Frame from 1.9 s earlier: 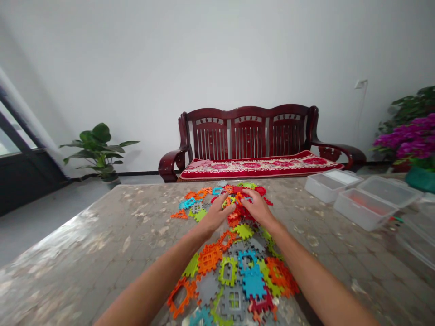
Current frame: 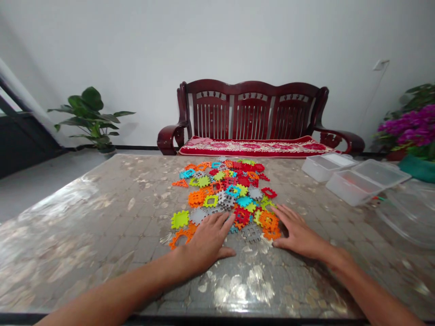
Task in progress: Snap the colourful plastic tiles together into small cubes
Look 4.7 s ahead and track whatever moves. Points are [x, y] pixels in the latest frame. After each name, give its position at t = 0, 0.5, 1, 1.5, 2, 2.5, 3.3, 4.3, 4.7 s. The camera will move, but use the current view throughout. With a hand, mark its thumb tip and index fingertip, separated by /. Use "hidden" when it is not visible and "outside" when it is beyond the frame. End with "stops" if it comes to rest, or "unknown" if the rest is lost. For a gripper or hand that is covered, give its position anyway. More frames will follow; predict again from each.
pile of colourful plastic tiles: [224, 199] [224, 196] [222, 195] [220, 194] [216, 192] [218, 194] [223, 189] [222, 193] [222, 188]
teal window tile: [209, 249] [207, 249] [205, 248] [205, 248] [205, 248] [205, 248] [205, 248] [202, 263] [208, 253]
left hand: [236, 255]/[237, 218] [245, 234]/[245, 201] [255, 222]/[248, 196] [258, 208]/[253, 195] [219, 183]/[218, 166] [190, 256]/[192, 216] [215, 207]/[215, 187] [197, 263]/[203, 204] [214, 241]/[210, 207]
right hand: [275, 242]/[271, 208] [265, 225]/[263, 199] [260, 229]/[255, 199] [255, 205]/[251, 196] [234, 173]/[235, 165] [246, 247]/[240, 210] [241, 197]/[241, 199] [243, 250]/[238, 202] [223, 232]/[218, 206]

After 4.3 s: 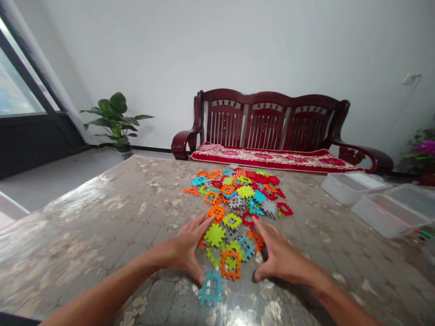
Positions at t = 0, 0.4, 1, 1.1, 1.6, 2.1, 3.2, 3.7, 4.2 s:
pile of colourful plastic tiles: [237, 206] [236, 202] [238, 193] [239, 191] [241, 192] [239, 193] stops
teal window tile: [213, 288] [218, 274] [219, 272] [219, 272] [219, 272] [219, 272] [219, 272] hidden hidden
orange window tile: hidden hidden [247, 247] [245, 263] [245, 263] [245, 263] [245, 263] hidden hidden
lime green arch frame tile: hidden hidden [225, 236] [225, 236] [225, 236] [226, 234] [223, 226] [224, 277] [219, 271]
grey window tile: hidden hidden hidden hidden [240, 230] [237, 230] [252, 210] [249, 249] [247, 256]
left hand: [205, 285]/[214, 216] [224, 260]/[221, 220] [232, 217]/[229, 204] [237, 209]/[232, 198] [235, 195]/[236, 189] [227, 250]/[228, 216] [221, 227]/[219, 218] [221, 279]/[228, 257] [218, 278]/[222, 258]
right hand: [256, 275]/[252, 218] [235, 251]/[231, 220] [239, 223]/[240, 201] [244, 210]/[245, 194] [256, 196]/[253, 184] [235, 240]/[231, 227] [248, 217]/[250, 212] [259, 271]/[242, 250] [255, 259]/[245, 251]

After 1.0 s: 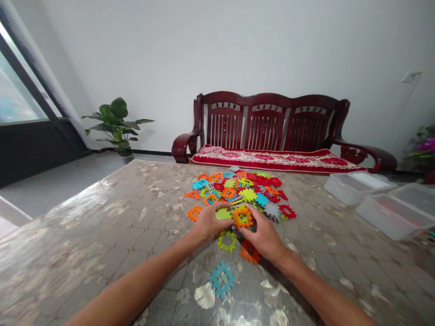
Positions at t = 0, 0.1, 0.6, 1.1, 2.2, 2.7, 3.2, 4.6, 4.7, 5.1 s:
orange window tile: [250, 252] [249, 269] [249, 269] [249, 269] [249, 269] hidden hidden hidden hidden hidden
lime green arch frame tile: [227, 241] [227, 241] [227, 241] [229, 239] [225, 231] [227, 284] [222, 278] [219, 211] stops
grey window tile: hidden hidden [242, 234] [240, 234] [254, 213] [253, 254] [250, 262] [248, 291] [249, 280] [250, 232]
left hand: [235, 222]/[231, 208] [239, 213]/[234, 201] [237, 198]/[237, 193] [230, 256]/[230, 220] [223, 231]/[221, 222] [224, 286]/[231, 263] [221, 285]/[224, 264] [202, 198]/[197, 190] [203, 201]/[198, 194] [202, 186]/[205, 183]
right hand: [241, 227]/[242, 204] [246, 214]/[247, 197] [258, 199]/[255, 186] [238, 245]/[234, 231] [250, 221]/[252, 215] [263, 277]/[245, 255] [259, 265]/[249, 257] [253, 308]/[237, 290] [255, 292]/[239, 273] [265, 181]/[260, 177]

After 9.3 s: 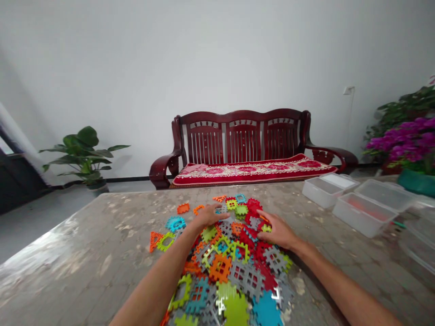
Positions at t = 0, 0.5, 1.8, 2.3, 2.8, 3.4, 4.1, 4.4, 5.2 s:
pile of colourful plastic tiles: [228, 258] [231, 259] [224, 260] [220, 257] [222, 257] [218, 254] [216, 257] [214, 260] [223, 264]
left hand: [229, 216]/[222, 210] [239, 212]/[234, 213] [225, 281]/[225, 239] [228, 242]/[226, 215] [188, 211]/[192, 212] [163, 222]/[154, 221] unknown
right hand: [258, 235]/[256, 211] [243, 216]/[242, 211] [229, 220]/[230, 217] [223, 218]/[223, 212] [241, 201]/[238, 197] [236, 211]/[238, 207] [223, 215]/[226, 211] [216, 220]/[218, 209] [232, 206]/[229, 193]

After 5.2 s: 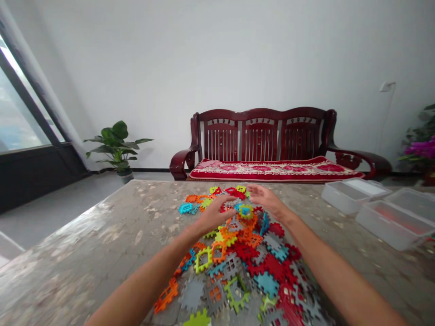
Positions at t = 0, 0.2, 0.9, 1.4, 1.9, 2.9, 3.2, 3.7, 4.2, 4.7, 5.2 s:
pile of colourful plastic tiles: [238, 252] [242, 252] [240, 246] [238, 240] [235, 235] [233, 233] [235, 236] [234, 236] [233, 235] [232, 236] [229, 236]
left hand: [236, 215]/[237, 202] [225, 298]/[233, 241] [227, 228]/[230, 225] outside/[312, 318] [277, 274]/[272, 263] [218, 286]/[232, 277] [221, 250]/[228, 247] [198, 252]/[195, 222] [200, 243]/[204, 232] [220, 210]/[218, 204] [218, 261]/[218, 228]
right hand: [249, 201]/[246, 188] [268, 255]/[253, 216] [247, 222]/[242, 216] [288, 217]/[285, 212] [279, 222]/[273, 217] [275, 261]/[269, 245] [271, 231]/[270, 230] [266, 221]/[267, 199] [265, 220]/[261, 209] [256, 201]/[253, 198] [241, 247]/[235, 214]

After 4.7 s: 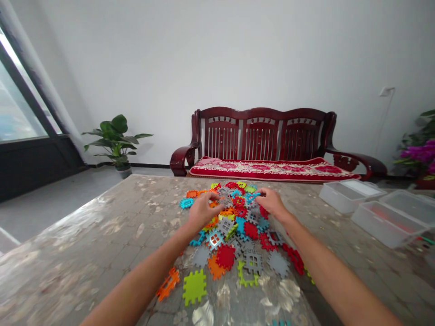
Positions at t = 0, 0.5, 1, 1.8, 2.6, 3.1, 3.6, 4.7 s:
pile of colourful plastic tiles: [232, 231] [230, 230] [230, 232] [228, 227] [228, 224] [231, 221] [230, 221] [234, 222]
left hand: [222, 205]/[220, 200] [219, 254]/[219, 222] [225, 227]/[230, 209] [200, 292]/[212, 249] [217, 260]/[214, 224] [215, 262]/[212, 231] [219, 272]/[217, 237] [223, 217]/[226, 198]
right hand: [257, 198]/[253, 195] [241, 241]/[236, 210] [239, 225]/[234, 217] [258, 283]/[245, 234] [246, 257]/[243, 222] [243, 264]/[242, 228] [241, 257]/[238, 229] [256, 212]/[251, 195]

